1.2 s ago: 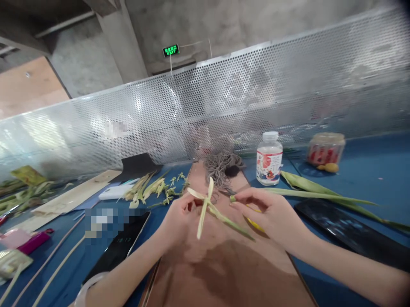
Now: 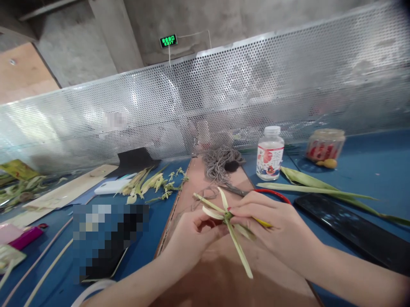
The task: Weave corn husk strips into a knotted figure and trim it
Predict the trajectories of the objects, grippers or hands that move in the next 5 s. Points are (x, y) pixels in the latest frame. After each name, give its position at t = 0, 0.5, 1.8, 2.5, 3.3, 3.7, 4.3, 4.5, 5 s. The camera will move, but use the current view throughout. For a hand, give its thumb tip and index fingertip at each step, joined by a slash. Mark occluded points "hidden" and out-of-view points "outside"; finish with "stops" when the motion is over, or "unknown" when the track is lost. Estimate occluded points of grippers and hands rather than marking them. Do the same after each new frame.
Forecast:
knotted corn husk figure: (227, 220) (226, 222) (219, 228) (221, 231) (226, 223) (225, 224) (226, 232) (227, 232) (229, 229)
small green husk knot: (228, 216) (228, 221) hidden hidden (227, 217) (226, 221) (228, 230) (227, 230) hidden
left hand: (232, 227)/(234, 219) (231, 230)/(233, 228) (224, 234)/(222, 226) (225, 243)/(225, 228) (230, 234)/(234, 225) (229, 232)/(233, 222) (227, 238)/(230, 234) (226, 240)/(230, 236) (238, 237)/(237, 230)
right hand: (237, 215)/(227, 221) (233, 220)/(226, 224) (227, 227)/(225, 239) (236, 237)/(233, 235) (234, 221)/(230, 220) (233, 225)/(231, 225) (229, 234)/(236, 232) (229, 235)/(235, 234) (233, 228)/(234, 239)

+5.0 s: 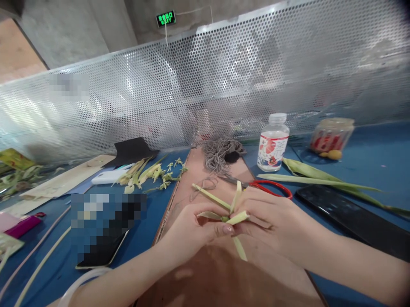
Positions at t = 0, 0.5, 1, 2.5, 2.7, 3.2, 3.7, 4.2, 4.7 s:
knotted corn husk figure: (228, 221) (226, 214) (228, 227) (221, 218) (222, 221) (224, 219) (220, 219) (218, 215) (220, 230)
left hand: (238, 230)/(237, 222) (232, 216)/(235, 214) (234, 231)/(239, 225) (228, 226)/(225, 212) (230, 228)/(225, 215) (228, 214)/(233, 217) (227, 219)/(229, 216) (225, 219)/(226, 220) (221, 234)/(227, 234)
right hand: (233, 220)/(233, 232) (228, 220)/(232, 218) (234, 231)/(221, 217) (226, 215)/(228, 222) (227, 216)/(229, 224) (228, 216)/(229, 221) (229, 218)/(230, 222) (230, 222)/(224, 219) (232, 227)/(225, 239)

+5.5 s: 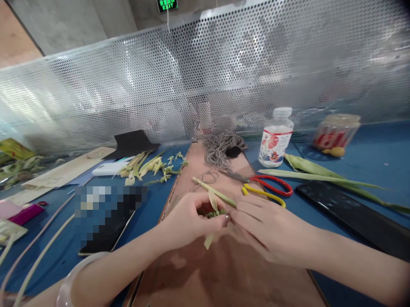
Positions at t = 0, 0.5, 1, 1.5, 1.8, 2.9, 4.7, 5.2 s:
knotted corn husk figure: (215, 214) (218, 222) (214, 226) (172, 169) (170, 164) (168, 159) (159, 159) (166, 164)
left hand: (227, 219)/(228, 218) (231, 219)/(232, 227) (226, 221)/(228, 229) (175, 163)/(178, 166) (173, 162)/(177, 166) (168, 157)/(171, 161) (158, 154)/(161, 156) (169, 158)/(172, 162)
right hand: (239, 224)/(236, 229) (242, 226)/(241, 232) (236, 226)/(238, 231) (201, 186)/(195, 181) (196, 163)/(195, 167) (271, 92)/(263, 93) unknown

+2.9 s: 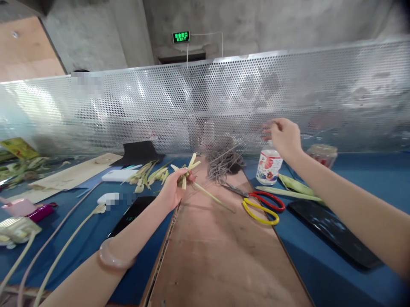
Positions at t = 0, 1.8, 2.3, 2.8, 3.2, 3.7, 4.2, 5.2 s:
knotted corn husk figure: (187, 171) (178, 171) (183, 176) (189, 177) (195, 179) (201, 179) (198, 180) (185, 169)
left hand: (187, 170)/(189, 173) (177, 166)/(179, 169) (186, 170)/(188, 174) (190, 173)/(193, 177) (198, 178)/(200, 181) (202, 177)/(203, 179) (200, 178)/(202, 179) (186, 166)/(188, 168)

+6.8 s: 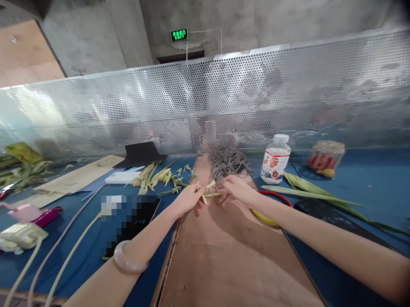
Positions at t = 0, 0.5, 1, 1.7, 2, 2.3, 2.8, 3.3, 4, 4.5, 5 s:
knotted corn husk figure: (206, 192) (205, 193) (197, 196) (205, 185) (203, 184) (207, 189) (192, 184) (196, 183) (199, 180) (191, 180) (211, 190)
red and yellow scissors: (264, 207) (264, 207) (264, 207) (264, 207) (264, 207) (264, 207) (264, 207) (264, 207) (262, 200) (249, 208) (240, 200)
gray yarn bundle: (229, 163) (227, 166) (228, 164) (231, 163) (228, 171) (229, 172) (226, 162) (230, 161) (234, 167) stops
left hand: (207, 188)/(205, 197) (210, 190)/(209, 199) (204, 193)/(198, 200) (207, 181)/(212, 187) (205, 178)/(210, 185) (205, 182)/(211, 190) (194, 178)/(189, 189) (199, 178)/(200, 184) (199, 176)/(201, 182) (194, 173)/(197, 177) (211, 181)/(219, 188)
right hand: (222, 184)/(222, 183) (218, 188)/(221, 189) (251, 151)/(249, 150) (256, 139)/(255, 143) (225, 178)/(224, 181) (216, 217)/(210, 217) (230, 155)/(224, 147) (234, 149)/(229, 145) (263, 204)/(268, 202) (243, 205)/(249, 210) (217, 202)/(224, 197)

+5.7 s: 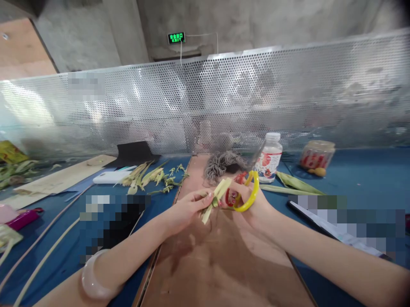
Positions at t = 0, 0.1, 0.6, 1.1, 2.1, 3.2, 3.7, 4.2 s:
knotted corn husk figure: (215, 200) (217, 203) (184, 174) (184, 174) (193, 183) (204, 193) stops
red and yellow scissors: (245, 188) (245, 189) (243, 197) (240, 210) (244, 212) stops
left hand: (216, 198)/(220, 200) (218, 199)/(222, 204) (184, 168)/(189, 175) (183, 167)/(188, 175) (191, 179)/(198, 188) (204, 187)/(209, 199) stops
right hand: (224, 182)/(232, 186) (224, 183)/(232, 187) (235, 189)/(237, 217) (230, 208)/(240, 237) (232, 210)/(248, 238) (231, 213)/(243, 238) (229, 210)/(244, 239) (228, 211)/(245, 240)

